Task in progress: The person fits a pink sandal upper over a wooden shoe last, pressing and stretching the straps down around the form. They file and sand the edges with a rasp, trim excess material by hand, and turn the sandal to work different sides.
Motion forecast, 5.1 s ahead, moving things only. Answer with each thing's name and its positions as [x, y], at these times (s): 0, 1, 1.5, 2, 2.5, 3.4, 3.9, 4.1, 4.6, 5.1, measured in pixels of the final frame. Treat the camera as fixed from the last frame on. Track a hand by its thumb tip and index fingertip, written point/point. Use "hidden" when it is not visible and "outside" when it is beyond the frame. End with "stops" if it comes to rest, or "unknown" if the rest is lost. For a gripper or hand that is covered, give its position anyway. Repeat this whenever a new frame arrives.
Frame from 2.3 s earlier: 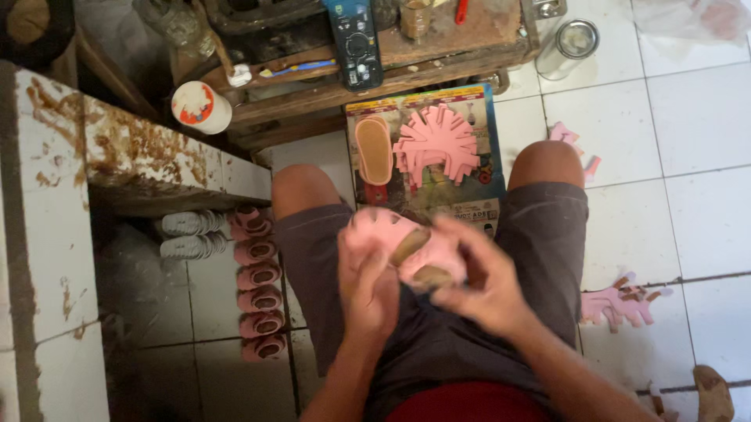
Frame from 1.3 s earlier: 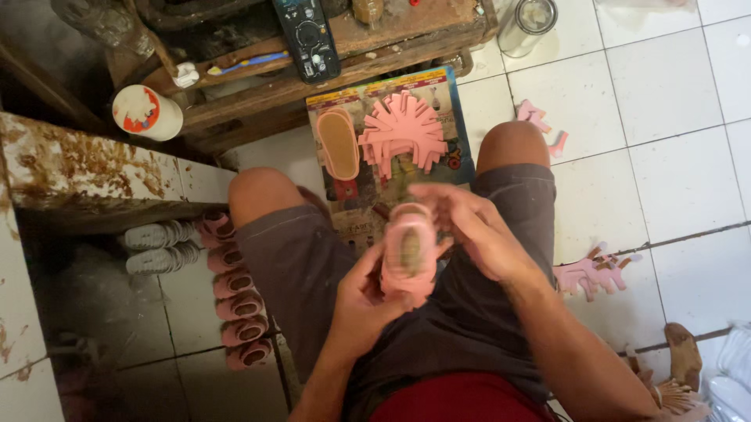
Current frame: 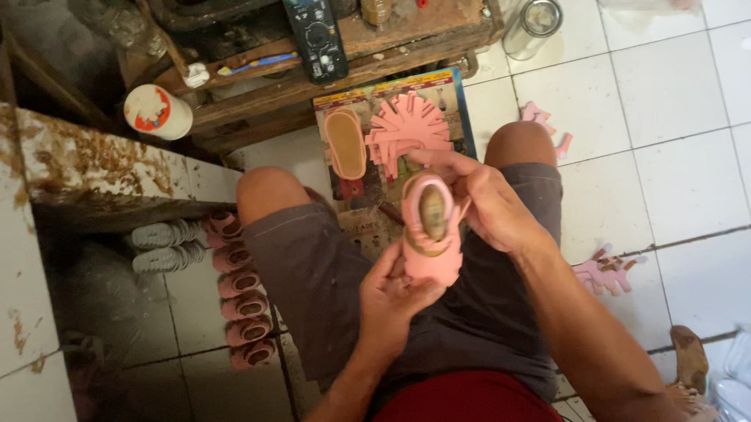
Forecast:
pink sandal on wooden last: [431, 230] [423, 233] [381, 246] [392, 240] [398, 237] [403, 230] [400, 227] stops
left hand: [438, 283]/[415, 231] [415, 274]/[396, 225] [341, 229]/[361, 182] [356, 230]/[361, 193] [381, 260]/[375, 203] [387, 252]/[378, 193] [366, 225]/[381, 186] [374, 223]/[379, 188] stops
right hand: [480, 173]/[413, 158] [449, 244]/[433, 179] [427, 251]/[418, 206] [425, 248]/[403, 213] [429, 245]/[404, 217] [435, 235]/[403, 218] [433, 233]/[403, 213] [432, 231]/[404, 210] stops

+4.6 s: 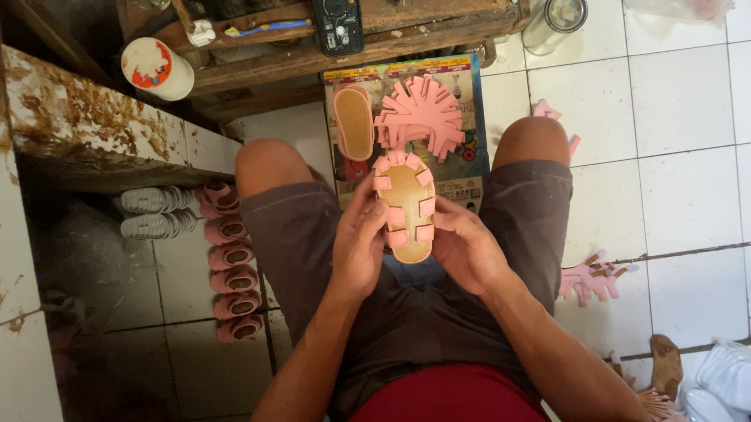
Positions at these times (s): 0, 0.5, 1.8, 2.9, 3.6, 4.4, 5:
pink sandal on wooden last: [406, 207] [405, 209] [405, 209] [381, 233] [380, 236] [408, 227] [407, 224]
left hand: [380, 204]/[384, 169] [377, 205]/[383, 172] [378, 205]/[384, 172] [352, 208]/[365, 184] [346, 211]/[367, 177] [393, 218]/[386, 183] [362, 188]/[394, 165]
right hand: [438, 216]/[409, 192] [438, 217]/[406, 193] [437, 217]/[409, 194] [426, 248]/[410, 229] [411, 270]/[405, 240] [439, 241]/[412, 233] [443, 241]/[416, 255]

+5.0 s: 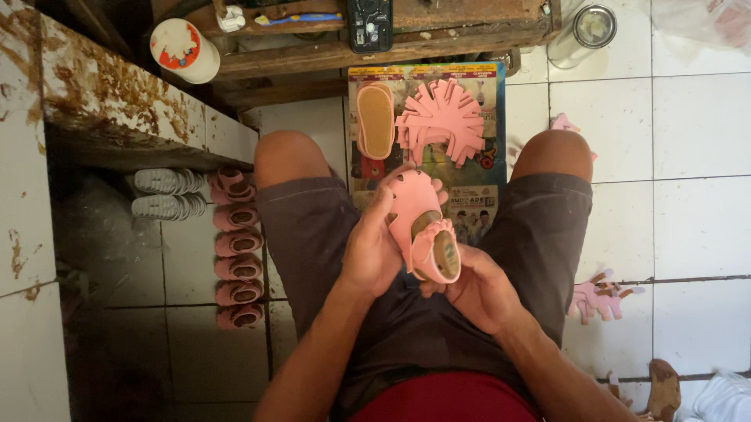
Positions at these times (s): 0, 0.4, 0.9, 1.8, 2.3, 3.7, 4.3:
pink sandal on wooden last: [422, 226] [422, 223] [401, 237] [463, 238] [440, 232] [438, 209] [429, 208]
left hand: [382, 187]/[415, 166] [391, 195]/[406, 164] [388, 210]/[398, 184] [450, 280]/[438, 228] [421, 266]/[434, 226] [432, 250]/[420, 199] [413, 241]/[418, 205]
right hand: [457, 247]/[428, 259] [457, 242]/[429, 250] [440, 263]/[433, 240] [516, 214]/[503, 174] [511, 178]/[465, 166] [473, 218]/[468, 202] [466, 211]/[455, 193]

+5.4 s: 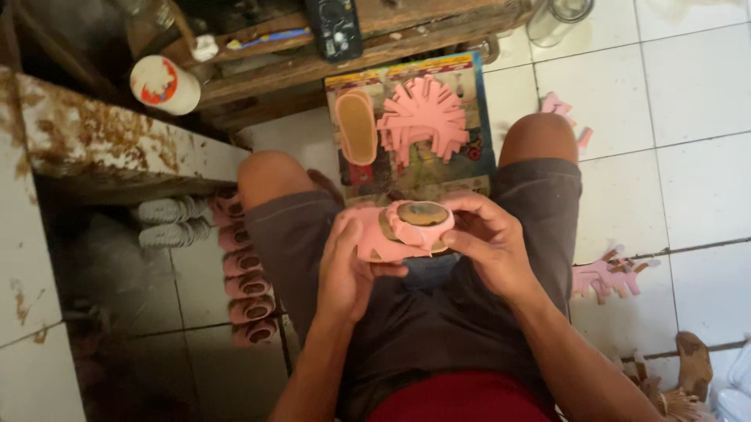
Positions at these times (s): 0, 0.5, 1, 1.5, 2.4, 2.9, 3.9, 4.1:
pink sandal on wooden last: [397, 230] [429, 219] [405, 199] [408, 203] [375, 212] [385, 215] [399, 215] [400, 216]
left hand: [353, 218]/[373, 202] [419, 256]/[406, 221] [405, 239]/[407, 201] [407, 244]/[408, 202] [345, 205]/[339, 152] [363, 203]/[367, 152] [384, 238]/[376, 181] [385, 237]/[378, 182]
right hand: [446, 235]/[443, 205] [455, 204]/[449, 168] [454, 153]/[430, 149] [440, 179]/[423, 174] [418, 265]/[420, 195] [421, 225]/[404, 190] [428, 221]/[406, 196] [428, 221]/[406, 196]

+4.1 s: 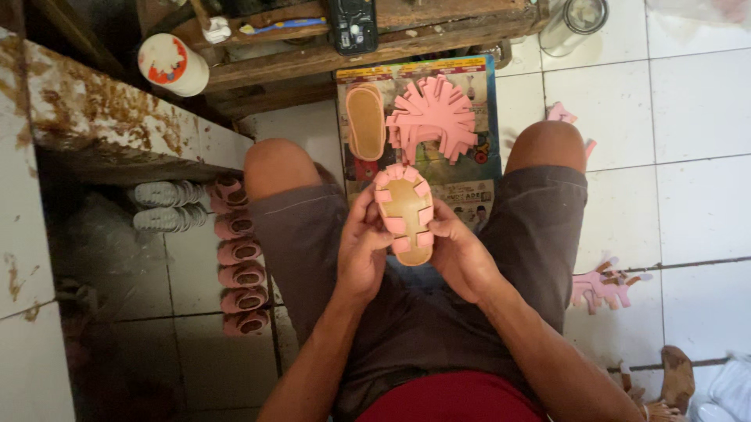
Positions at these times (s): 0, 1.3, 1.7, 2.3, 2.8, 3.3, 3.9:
pink sandal on wooden last: [405, 215] [406, 212] [407, 213] [410, 212] [414, 212] [409, 212] [433, 284]
left hand: [389, 234]/[385, 179] [391, 229]/[387, 177] [390, 232]/[387, 178] [387, 223]/[385, 178] [394, 213]/[388, 179] [401, 215]/[387, 178] [429, 281]/[421, 245]
right hand: [434, 222]/[412, 195] [432, 223]/[410, 195] [433, 222]/[413, 195] [440, 216]/[412, 199] [441, 211]/[403, 213] [437, 216]/[406, 214] [453, 254]/[435, 233]

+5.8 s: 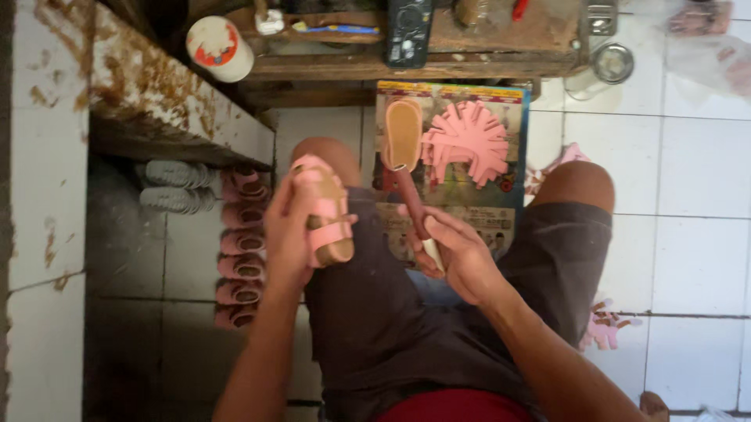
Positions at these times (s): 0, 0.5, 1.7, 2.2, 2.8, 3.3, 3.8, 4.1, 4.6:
pink sandal on wooden last: [323, 211] [351, 202] [360, 207] [363, 208] [363, 212] stops
reddish-brown sanding rasp: [417, 213] [363, 236] [369, 230] [374, 228] [382, 211] [379, 205] [380, 208] [390, 202] [380, 204]
left hand: [308, 185]/[314, 166] [351, 182]/[343, 156] [367, 187]/[359, 157] [368, 187]/[363, 160] [355, 183]/[354, 158] [356, 183]/[354, 159] [351, 182]/[355, 164] [351, 183]/[364, 171] [347, 188]/[360, 175]
right hand: [433, 220]/[404, 211] [389, 249]/[374, 221] [399, 243]/[388, 217] [400, 246]/[389, 220] [397, 226]/[390, 200] [395, 222]/[391, 196] [395, 224]/[390, 198] [406, 221]/[401, 193] [401, 220]/[395, 193]

